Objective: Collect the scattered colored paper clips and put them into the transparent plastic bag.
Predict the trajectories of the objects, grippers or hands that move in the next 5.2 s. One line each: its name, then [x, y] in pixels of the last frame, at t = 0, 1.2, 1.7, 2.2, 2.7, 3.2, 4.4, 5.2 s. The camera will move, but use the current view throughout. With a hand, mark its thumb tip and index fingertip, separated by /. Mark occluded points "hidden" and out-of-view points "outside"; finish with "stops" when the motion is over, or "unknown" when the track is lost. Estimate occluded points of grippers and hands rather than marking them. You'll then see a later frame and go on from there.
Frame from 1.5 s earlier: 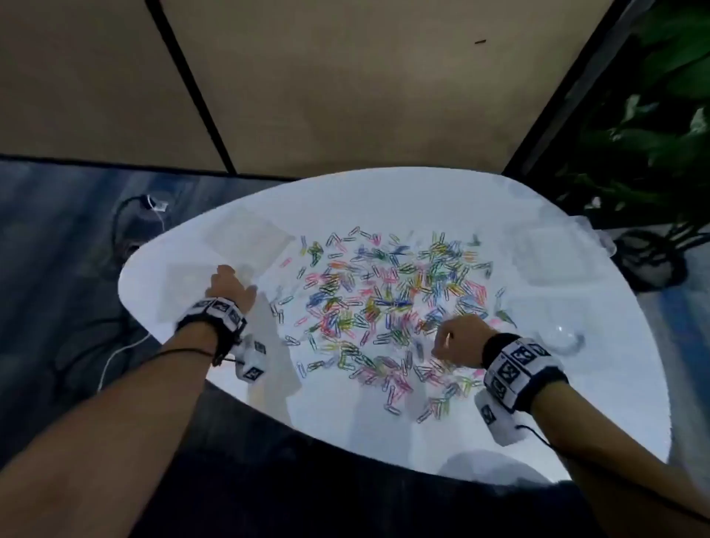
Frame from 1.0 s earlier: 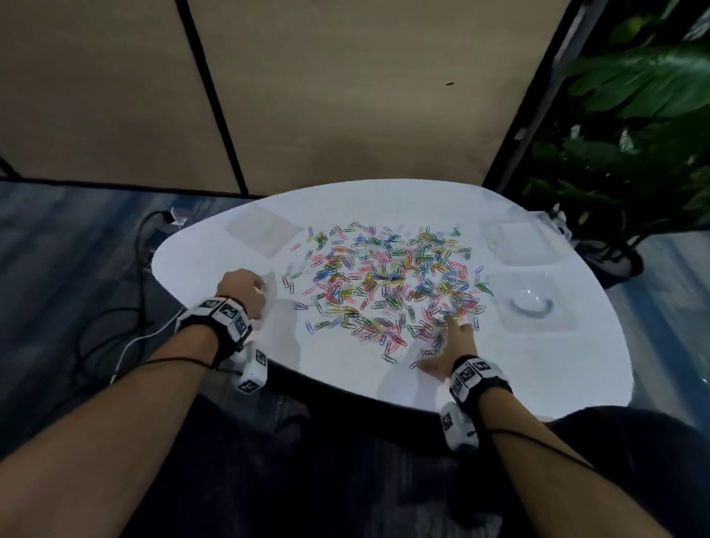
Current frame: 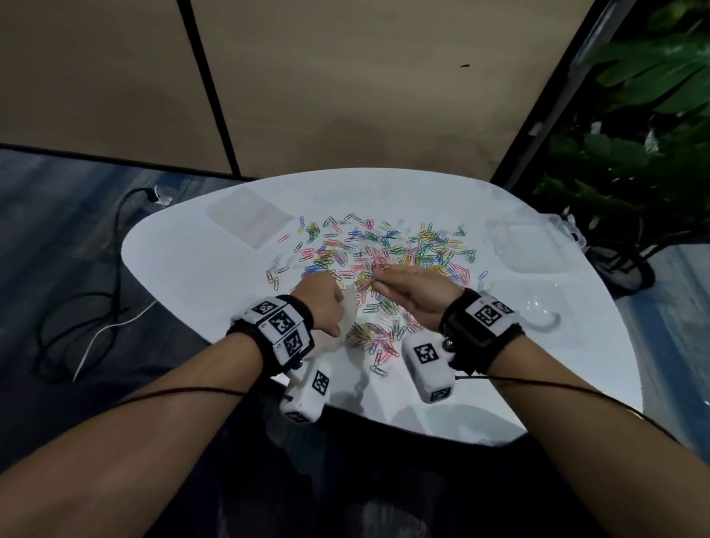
transparent plastic bag: [343, 315] [347, 295] [344, 289] [355, 288] [352, 284] [292, 269] [305, 313] [261, 286]
left hand: [335, 317]/[337, 313] [335, 280]/[348, 279] [329, 270]/[345, 274] [342, 272]/[353, 274] [339, 261]/[348, 256] [263, 236]/[278, 226] [296, 295]/[307, 296] [244, 270]/[260, 264]
right hand: [379, 273]/[375, 272] [402, 377]/[415, 339] [395, 327]/[388, 332] [382, 262]/[379, 257] [381, 265]/[367, 258] [368, 361]/[380, 335] [317, 296]/[316, 291] [346, 338]/[360, 307]

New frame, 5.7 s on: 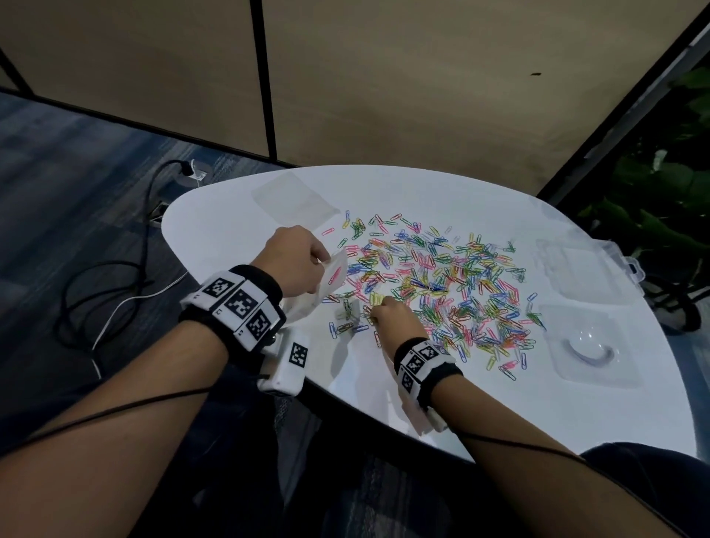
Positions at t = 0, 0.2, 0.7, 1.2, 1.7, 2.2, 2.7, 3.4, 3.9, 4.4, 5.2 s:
transparent plastic bag: [325, 284] [332, 285] [335, 300] [329, 283] [324, 277] [328, 278] [322, 293] [310, 274] [332, 297] [348, 306] [364, 318]
pinch of colored paper clips: [375, 307] [387, 308] [352, 268] hidden hidden hidden hidden hidden hidden hidden hidden
pinch of colored paper clips: hidden hidden hidden [347, 326] [346, 311] [380, 305] [335, 271] hidden hidden hidden hidden
left hand: [311, 262]/[327, 257] [318, 263]/[334, 260] [335, 268]/[346, 265] [317, 257]/[331, 253] [309, 255]/[322, 251] [311, 259]/[328, 257] [318, 261]/[332, 258] [292, 252]/[309, 250] [325, 279]/[336, 285] [349, 287]/[351, 294] [367, 290]/[377, 289]
right hand: [387, 319]/[376, 320] [391, 306]/[390, 310] [351, 278]/[350, 274] [373, 285]/[360, 276] [354, 337]/[339, 318] [385, 305]/[384, 313] [334, 264]/[335, 271] [334, 341]/[325, 319] [407, 347]/[382, 309] [423, 289]/[420, 289] [371, 301]/[371, 301]

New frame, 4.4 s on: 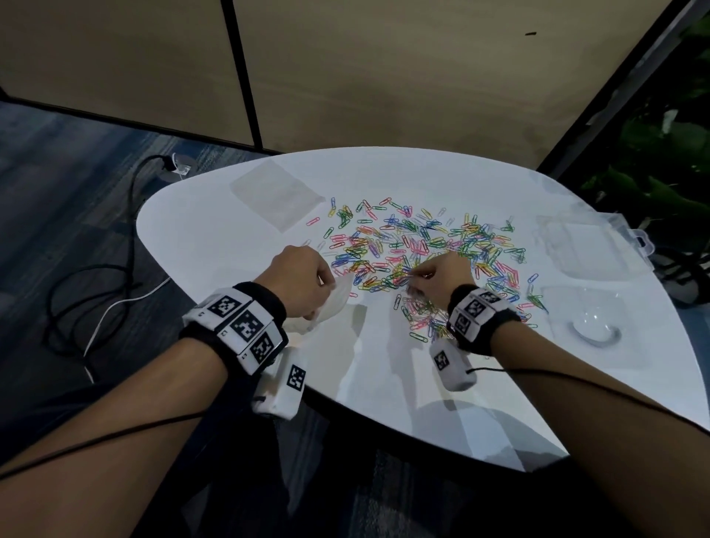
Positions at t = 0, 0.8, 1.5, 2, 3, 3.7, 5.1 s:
transparent plastic bag: [331, 302] [348, 314] [357, 295] [358, 300] [369, 320] [359, 302] [360, 311]
left hand: [331, 281]/[333, 289] [350, 283]/[361, 282] [343, 273]/[355, 274] [344, 286]/[358, 284] [366, 290]/[378, 287] [351, 279]/[364, 274] [356, 286]/[367, 283]
right hand: [414, 277]/[411, 278] [356, 295]/[355, 295] [388, 286]/[376, 281] [452, 363]/[458, 317] [393, 299]/[391, 295] [433, 356]/[444, 316] [383, 291]/[376, 288]

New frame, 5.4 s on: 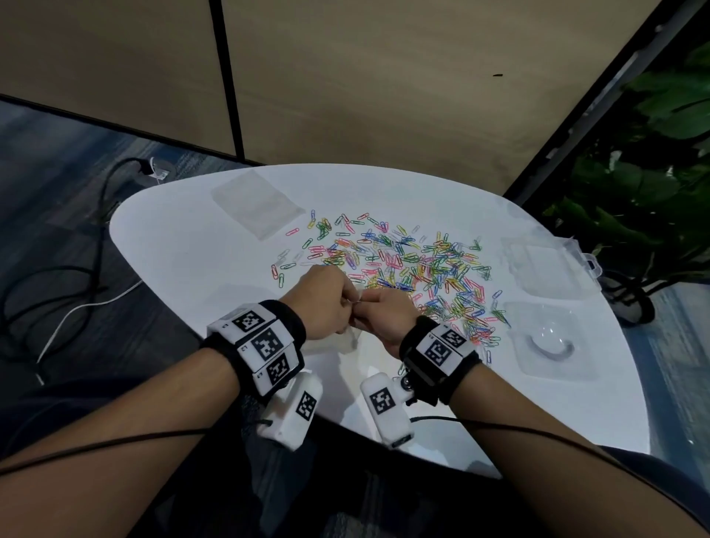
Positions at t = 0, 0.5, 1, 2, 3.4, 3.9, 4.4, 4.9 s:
transparent plastic bag: [336, 337] [340, 307] [321, 315] [331, 315] [233, 274] [246, 276] [263, 292] [241, 259]
pinch of colored paper clips: hidden hidden hidden hidden [322, 271] [358, 281] [274, 264] hidden
left hand: [344, 302]/[357, 313] [319, 290]/[338, 290] [300, 299]/[320, 297] [327, 293]/[333, 299] [211, 242]/[225, 245] [233, 252]/[245, 256] [259, 255]/[270, 258] [220, 229]/[228, 231]
right hand: [356, 319]/[346, 314] [380, 294]/[365, 293] [392, 356]/[398, 327] [383, 287]/[377, 288] [333, 293]/[317, 274] [363, 275]/[360, 275] [277, 265]/[278, 260] [296, 219]/[285, 214]

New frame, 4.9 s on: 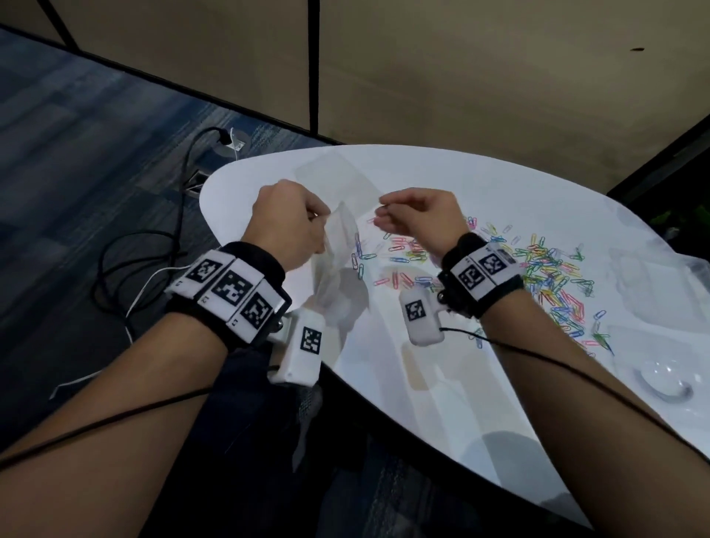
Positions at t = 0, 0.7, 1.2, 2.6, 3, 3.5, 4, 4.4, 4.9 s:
transparent plastic bag: [335, 251] [319, 248] [329, 256] [355, 286] [364, 264] [377, 272] [392, 285] [397, 300] [388, 302]
pinch of colored paper clips: hidden hidden hidden hidden hidden [438, 287] [482, 274] [413, 282] hidden
left hand: [318, 217]/[325, 219] [302, 216]/[311, 214] [317, 227]/[327, 226] [359, 245]/[376, 252] [355, 231]/[362, 234] [368, 242]/[379, 245] [386, 257]/[393, 259] [404, 262]/[409, 264] [394, 263]/[409, 267]
right hand: [392, 211]/[383, 205] [344, 294]/[337, 262] [414, 291]/[410, 292] [377, 263]/[364, 268] [419, 300]/[406, 284] [442, 298]/[438, 299] [483, 269]/[482, 263] [419, 279]/[416, 271] [423, 278]/[397, 278]

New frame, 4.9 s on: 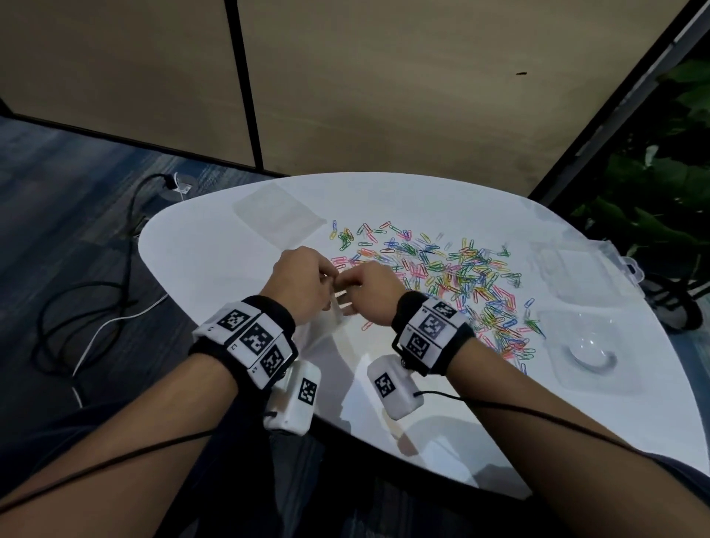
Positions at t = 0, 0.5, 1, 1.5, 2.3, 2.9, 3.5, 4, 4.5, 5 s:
transparent plastic bag: [324, 317] [315, 299] [329, 303] [331, 303] [350, 330] [343, 326] [348, 305] [352, 307] [366, 312] [365, 330]
pinch of colored paper clips: hidden hidden [400, 298] [418, 284] hidden hidden hidden hidden hidden hidden
left hand: [324, 280]/[339, 282] [299, 265]/[310, 266] [314, 274]/[326, 274] [316, 278]/[330, 279] [356, 290]/[367, 295] [349, 286]/[361, 291] [330, 278]/[343, 279] [335, 283]/[348, 283] [347, 294]/[363, 305] [371, 288]/[379, 289]
right hand: [355, 291]/[331, 294] [356, 317]/[355, 289] [415, 341]/[386, 309] [420, 285]/[422, 278] [366, 307]/[358, 310] [366, 304]/[353, 310] [389, 312]/[380, 295] [444, 356]/[420, 320] [440, 306]/[437, 302] [381, 294]/[373, 302]

